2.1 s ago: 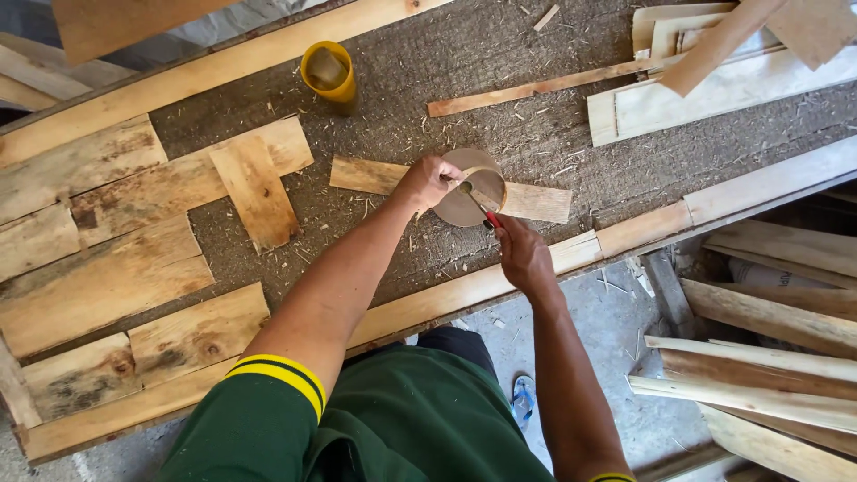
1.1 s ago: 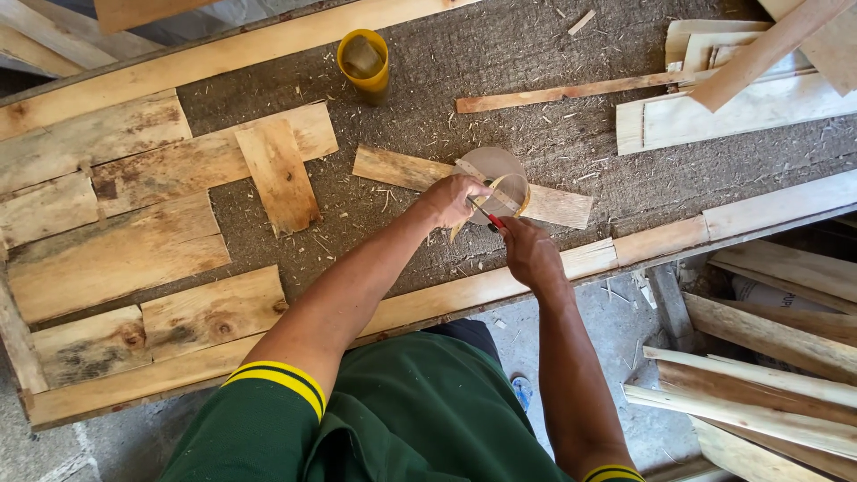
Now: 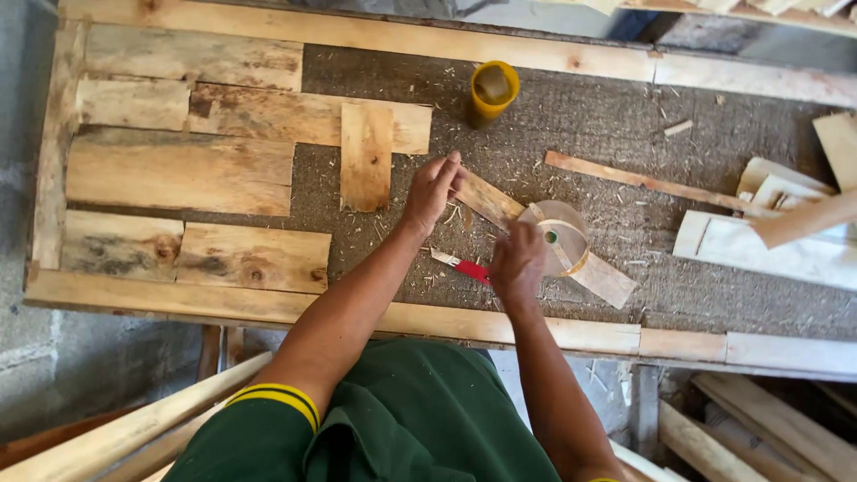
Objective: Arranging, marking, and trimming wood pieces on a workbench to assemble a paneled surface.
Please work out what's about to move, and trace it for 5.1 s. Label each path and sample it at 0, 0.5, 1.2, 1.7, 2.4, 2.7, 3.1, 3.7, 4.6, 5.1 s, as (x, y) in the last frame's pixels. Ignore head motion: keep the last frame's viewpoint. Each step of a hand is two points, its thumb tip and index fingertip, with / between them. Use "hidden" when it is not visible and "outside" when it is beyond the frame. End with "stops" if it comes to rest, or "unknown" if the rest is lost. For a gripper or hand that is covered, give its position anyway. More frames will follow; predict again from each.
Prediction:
strip of brown paper tape: (454, 187) (479, 156) (475, 86) (507, 101) (472, 92) (507, 104) (478, 91) (500, 89) (477, 97) (453, 78)
left hand: (454, 156)/(462, 180) (472, 102)/(480, 138) (493, 95)/(447, 101) (482, 89)/(445, 93) (489, 98)/(452, 106) (485, 94)/(456, 107) (476, 94)/(456, 102) (465, 88)/(446, 105) (460, 97)/(450, 90) (439, 72)/(420, 68)
right hand: (500, 233)/(504, 223) (493, 162)/(488, 163) (500, 100)/(513, 88) (529, 97)/(535, 84) (498, 105)/(513, 90) (518, 98)/(532, 80) (499, 98)/(515, 85) (519, 94)/(531, 77) (491, 138)/(479, 86) (499, 141)/(494, 78)

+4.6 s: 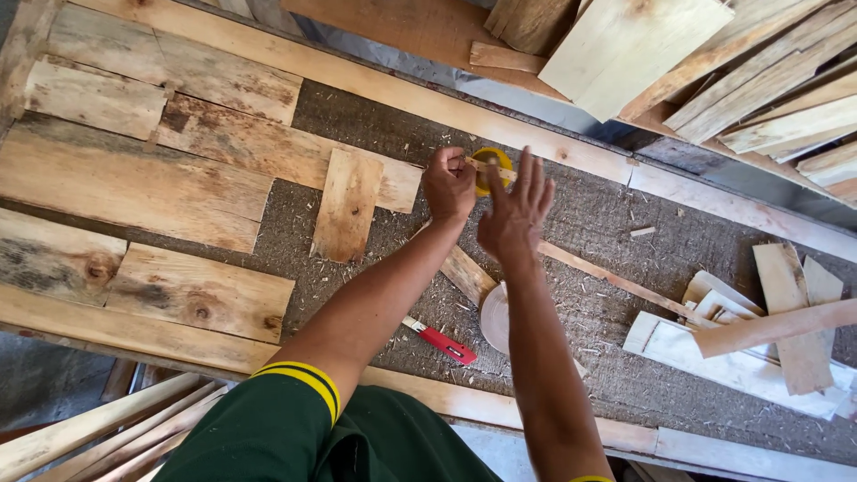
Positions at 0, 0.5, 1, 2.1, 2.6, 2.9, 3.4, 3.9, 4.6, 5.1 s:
red utility knife: (441, 341) (441, 341) (441, 341) (441, 341) (441, 341) (441, 341) (428, 331) (413, 317) stops
strip of brown paper tape: (487, 169) (467, 147) (479, 165) (471, 155) (446, 161) (362, 177) (149, 359) (113, 394) (109, 360) (27, 379)
left hand: (470, 162)/(460, 153) (454, 141)/(435, 133) (461, 163)/(448, 156) (451, 156)/(435, 149) (431, 156)/(409, 150) (343, 174)/(315, 159) (145, 356)/(99, 359) (119, 396)/(97, 392) (94, 369)/(85, 348) (32, 378)/(15, 360)
right hand: (495, 214)/(492, 161) (501, 216)/(508, 154) (501, 202)/(499, 150) (488, 206)/(491, 142) (482, 204)/(476, 154) (488, 224)/(484, 178) (435, 332)/(438, 319) (343, 339)/(349, 311) (76, 369)/(74, 353) (13, 382)/(10, 361)

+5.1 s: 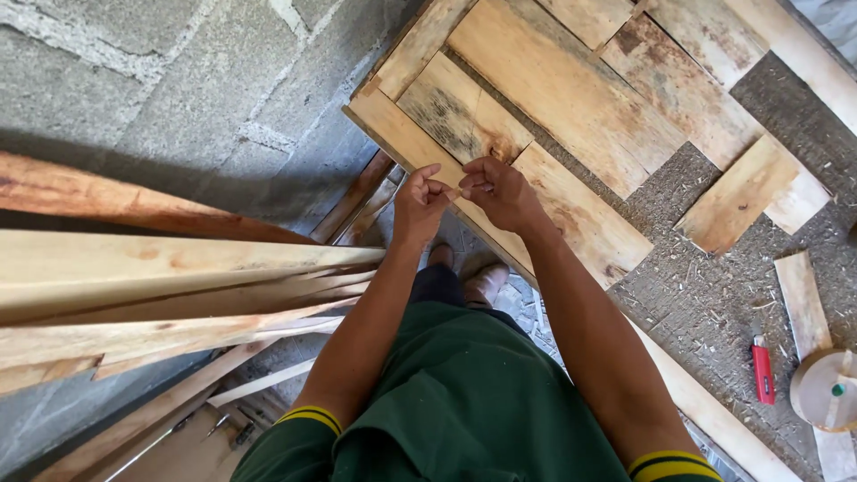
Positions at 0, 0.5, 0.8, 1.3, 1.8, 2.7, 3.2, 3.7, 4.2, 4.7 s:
strip of brown paper tape: (457, 191) (423, 158) (409, 100) (410, 90) (409, 88) (410, 90) (411, 87) (401, 92) (408, 94) (407, 95)
left hand: (454, 193)/(440, 166) (424, 158)/(415, 143) (410, 111)/(408, 112) (407, 97)/(402, 102) (404, 99)/(401, 100) (404, 98)/(398, 102) (404, 100)/(399, 103) (387, 83)/(386, 91) (407, 97)/(384, 97) (403, 98)/(385, 96)
right hand: (466, 192)/(467, 172) (432, 148)/(431, 128) (416, 83)/(421, 63) (417, 76)/(423, 56) (413, 77)/(421, 58) (407, 81)/(433, 58) (418, 66)/(435, 55) (404, 88)/(425, 48) (413, 77)/(433, 52) (409, 82)/(429, 48)

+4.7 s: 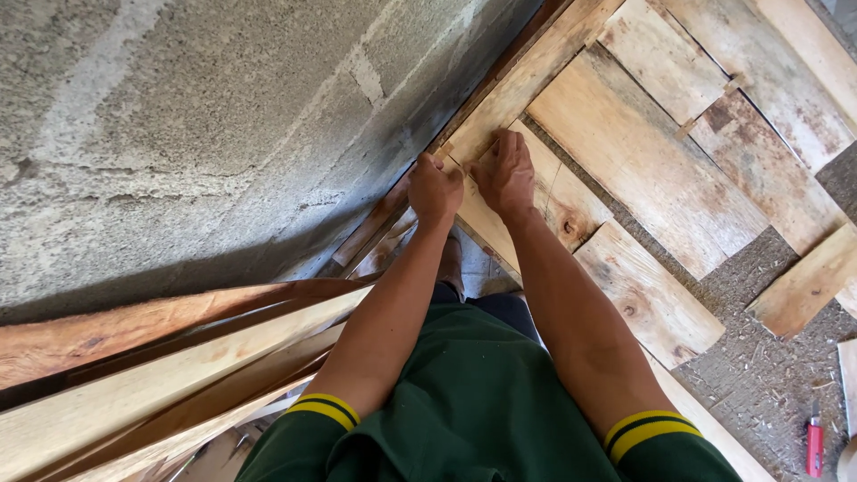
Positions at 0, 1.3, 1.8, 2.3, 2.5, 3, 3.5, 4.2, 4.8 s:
red utility knife: (814, 445) (814, 445) (804, 458) (815, 388) (710, 325) (501, 221) (491, 211) stops
strip of brown paper tape: (463, 171) hidden hidden hidden hidden (444, 172) stops
left hand: (456, 168)/(437, 164) (465, 164)/(442, 156) (445, 162)/(422, 150) (453, 176)/(422, 163) (449, 178)/(427, 163) (439, 174)/(423, 161) stops
right hand: (469, 164)/(494, 134) (745, 420)/(780, 422) (761, 445)/(782, 453) (783, 373)/(775, 370) (678, 302)/(673, 285) (496, 222)/(500, 198) stops

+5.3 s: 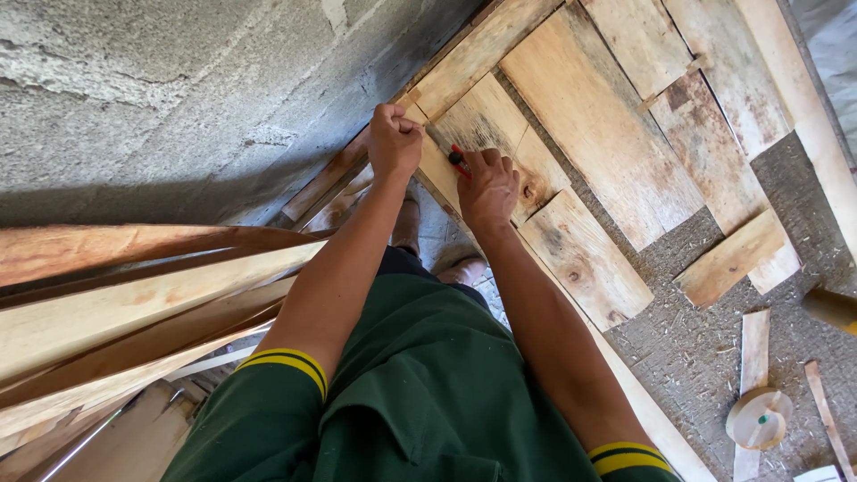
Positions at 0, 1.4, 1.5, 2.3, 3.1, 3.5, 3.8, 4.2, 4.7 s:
red utility knife: (455, 158) (471, 164) (487, 148) (480, 79) (642, 312) (662, 389) (655, 385) stops
strip of brown paper tape: (423, 126) (409, 109) hidden hidden hidden hidden hidden hidden (537, 219)
left hand: (418, 126)/(402, 113) (412, 108)/(390, 100) (427, 110)/(374, 87) (439, 112)/(369, 73) (500, 233)/(510, 205) (518, 254)/(550, 209) (525, 246)/(540, 206) (514, 243)/(534, 211) (515, 242)/(535, 214)
right hand: (464, 179)/(465, 155) (472, 184)/(480, 163) (484, 167)/(494, 147) (447, 98)/(487, 93) (634, 309)/(655, 315) (647, 386)/(667, 404) (641, 381)/(665, 402) (581, 300)/(591, 287) (545, 264)/(548, 241)

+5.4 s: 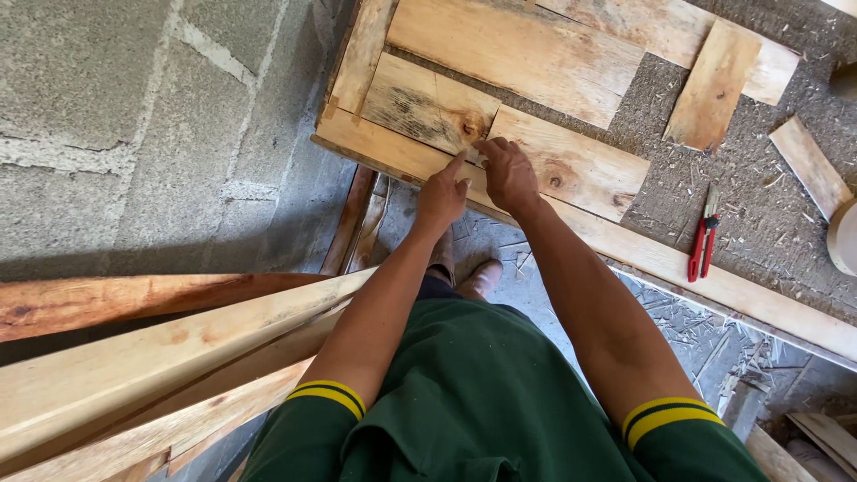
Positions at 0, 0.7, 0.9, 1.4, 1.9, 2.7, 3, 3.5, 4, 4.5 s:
strip of brown paper tape: (471, 155) (477, 177) (478, 177) (479, 167) (474, 163) stops
left hand: (470, 182)/(463, 150) (476, 182)/(452, 145) (479, 179)/(451, 146) (475, 172)/(474, 171) (471, 172)/(474, 174) (470, 170)/(472, 185) (470, 167)/(470, 183) (477, 164)/(470, 184) (474, 169)/(468, 183) (478, 160)/(470, 186)
right hand: (488, 165)/(477, 146) (482, 175)/(483, 174) (486, 174)/(487, 174) (485, 157)/(486, 156) (475, 155)/(479, 148) (475, 156)/(478, 150) (477, 156)/(478, 151) (478, 157)/(478, 152) (479, 147)/(483, 143) (474, 156)/(484, 142)

